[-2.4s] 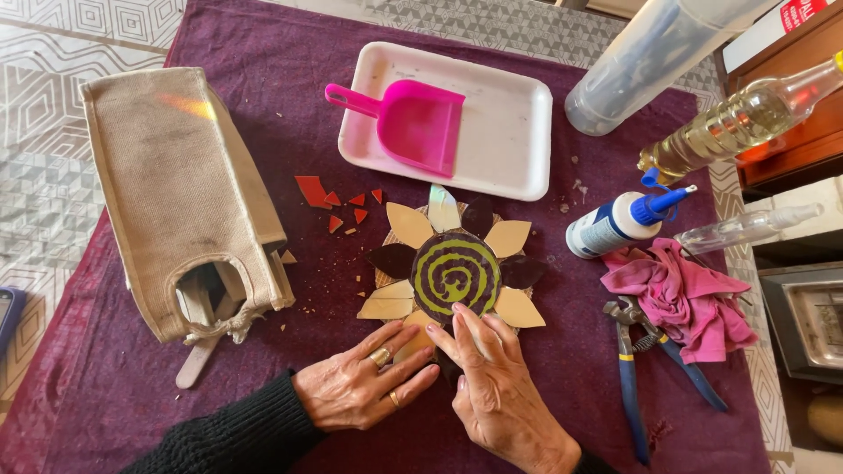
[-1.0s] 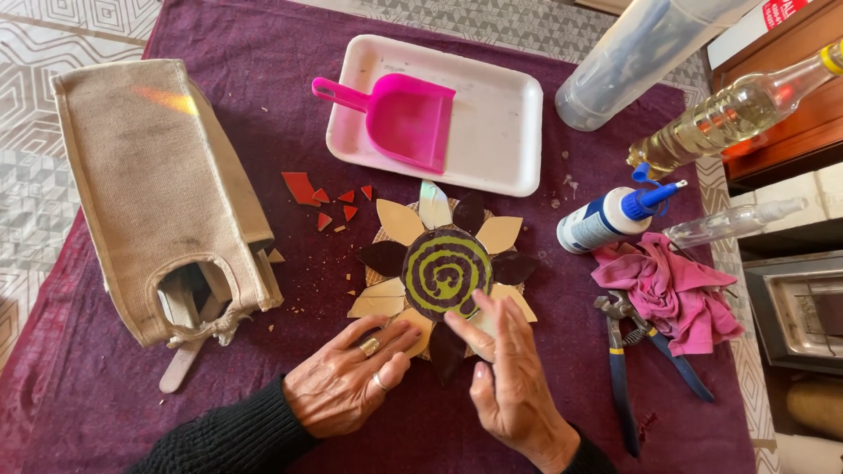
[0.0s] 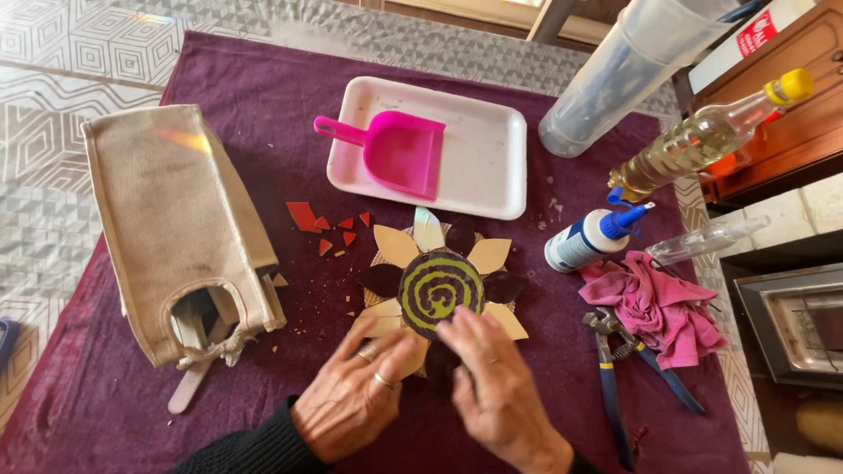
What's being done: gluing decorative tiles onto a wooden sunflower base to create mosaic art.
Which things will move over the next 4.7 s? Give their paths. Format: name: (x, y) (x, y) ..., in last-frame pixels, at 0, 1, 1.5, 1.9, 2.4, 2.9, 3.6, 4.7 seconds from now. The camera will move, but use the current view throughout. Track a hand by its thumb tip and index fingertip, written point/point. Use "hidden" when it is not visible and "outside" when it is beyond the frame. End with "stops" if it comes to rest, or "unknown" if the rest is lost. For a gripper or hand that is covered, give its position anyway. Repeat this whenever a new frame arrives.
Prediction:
sunflower mosaic base: (441, 292) (441, 292) (438, 288) (442, 298) (436, 307) (432, 304) (434, 269) (441, 263)
green-backed petal tile: (381, 315) (381, 315) (381, 315) (381, 315) (381, 315) (381, 315) (381, 315) (460, 320)
left hand: (387, 387)/(412, 342) (343, 259)/(340, 261) (351, 226)/(337, 218) (381, 249)/(335, 236) (353, 317)/(311, 301) (359, 364)/(336, 360) (384, 362)/(370, 356) (428, 346)/(441, 314)
right hand: (461, 368)/(456, 315) (556, 306)/(555, 285) (551, 301)/(555, 287) (549, 299)/(556, 285) (509, 246)/(510, 239) (479, 224)/(482, 216) (455, 188)/(458, 173) (476, 361)/(470, 338)

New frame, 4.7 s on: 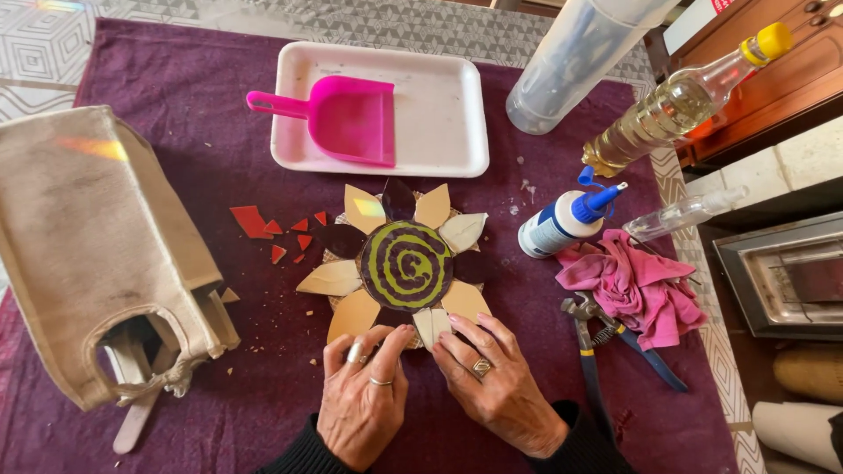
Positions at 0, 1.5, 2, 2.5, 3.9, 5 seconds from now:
green-backed petal tile: (431, 325) (468, 342) (466, 351) (464, 351) (444, 338) (434, 351)
white glue bottle with blue cap: (561, 222) (561, 222) (561, 222) (561, 222) (561, 222) (588, 228)
left hand: (395, 358)/(403, 326) (422, 332)/(418, 303) (430, 338)/(426, 314) (436, 338)/(439, 308) (440, 366)/(433, 292) (408, 343)/(435, 308)
right hand: (447, 368)/(437, 346) (503, 348)/(501, 330) (499, 355)/(496, 336) (499, 356)/(495, 338) (567, 300)/(506, 301) (585, 235)/(573, 197)

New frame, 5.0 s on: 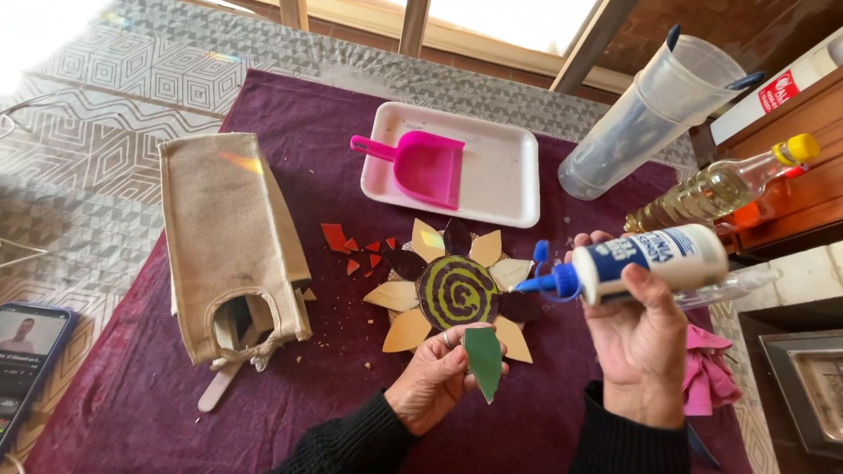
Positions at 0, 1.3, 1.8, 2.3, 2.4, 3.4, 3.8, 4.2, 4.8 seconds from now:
white glue bottle with blue cap: (639, 265) (592, 298) (582, 300) (577, 303) (576, 306) (571, 309) (571, 308) (571, 304) (578, 301)
right hand: (636, 267)/(627, 239) (625, 320)/(586, 271) (607, 342)/(581, 275) (600, 354)/(572, 280) (599, 355)/(569, 282) (587, 358)/(566, 286) (588, 353)/(565, 282) (585, 347)/(565, 280) (600, 325)/(578, 272)

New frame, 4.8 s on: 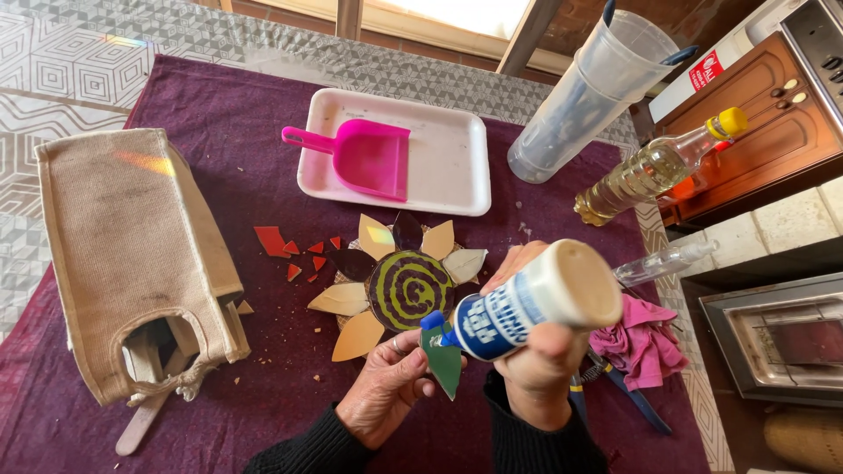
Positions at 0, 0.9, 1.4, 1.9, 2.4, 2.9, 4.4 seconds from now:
green-backed petal tile: (443, 361) (442, 381) (436, 367) (420, 365) (416, 362) (424, 361) (436, 368)
white glue bottle with blue cap: (529, 303) (563, 320) (575, 340) (566, 357) (552, 350) (552, 350) (562, 351)
left hand: (422, 351)/(441, 334) (421, 371)/(441, 373) (414, 374)/(432, 362) (396, 385)/(403, 372) (385, 376)/(392, 371) (377, 387)/(397, 379) (580, 379)/(553, 316)
right hand: (552, 330)/(528, 271) (580, 301)/(553, 297) (568, 323)/(551, 323) (579, 345)/(546, 338) (595, 380)/(549, 394) (618, 276)/(623, 281) outside/(814, 311)

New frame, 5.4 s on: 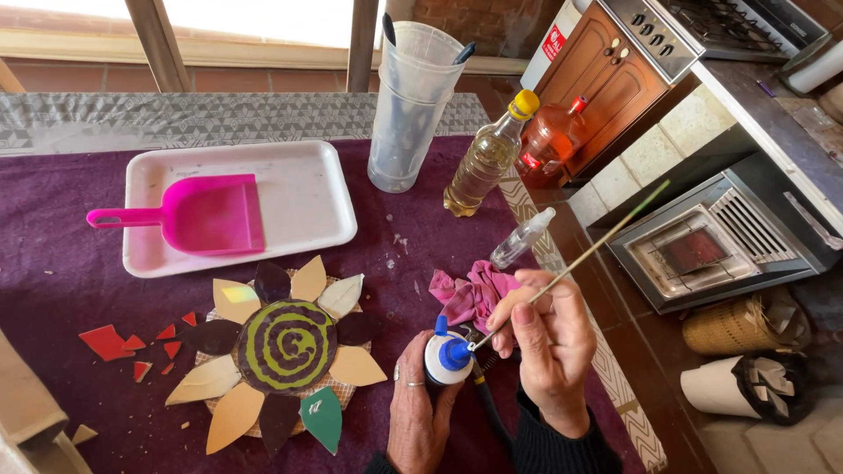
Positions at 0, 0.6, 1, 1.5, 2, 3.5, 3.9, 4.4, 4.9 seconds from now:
thin stick with green end: (569, 269) (570, 270) (550, 289) (548, 307) (547, 301) (500, 333) (498, 332) (596, 315) (611, 286)
left hand: (459, 377)/(427, 332) (458, 375)/(426, 330) (456, 376)/(424, 331) (456, 377)/(421, 330) (456, 378)/(421, 331) (455, 374)/(422, 329) (455, 379)/(425, 332) (457, 378)/(429, 333) (401, 386)/(381, 314)
right hand: (524, 303)/(520, 278) (513, 312)/(511, 298) (493, 325)/(486, 324) (599, 303)/(558, 263) (589, 291)/(545, 272) (495, 328)/(475, 336) (483, 334)/(469, 340) (639, 292)/(609, 301) (660, 271)/(637, 268)

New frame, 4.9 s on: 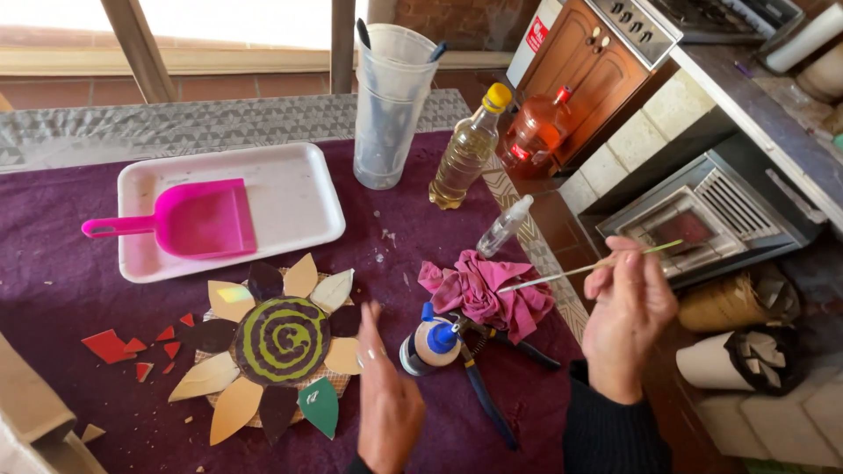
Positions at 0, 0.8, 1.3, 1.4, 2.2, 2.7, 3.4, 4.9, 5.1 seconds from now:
thin stick with green end: (590, 267) (595, 295) (507, 269) (491, 256) (452, 258) (465, 268) (466, 284) (483, 304) (486, 300)
pink rag: (487, 292) (498, 289) (485, 274) (482, 274) (491, 285) (488, 286) (486, 281) (467, 296) (463, 289)
left hand: (397, 374)/(374, 306) (456, 275)/(454, 271) (425, 214)/(438, 227) (436, 225)/(449, 237) (433, 247)/(438, 249) (430, 242)/(431, 245) (418, 242)/(417, 242) (372, 264)/(394, 236) (337, 337)/(347, 318)
right hand: (635, 250)/(613, 249) (633, 311)/(619, 301) (507, 281)/(519, 284) (486, 270)/(498, 273) (448, 274)/(461, 278) (461, 281)/(473, 292) (465, 301)/(474, 307) (527, 360)/(502, 323) (471, 384)/(479, 332)

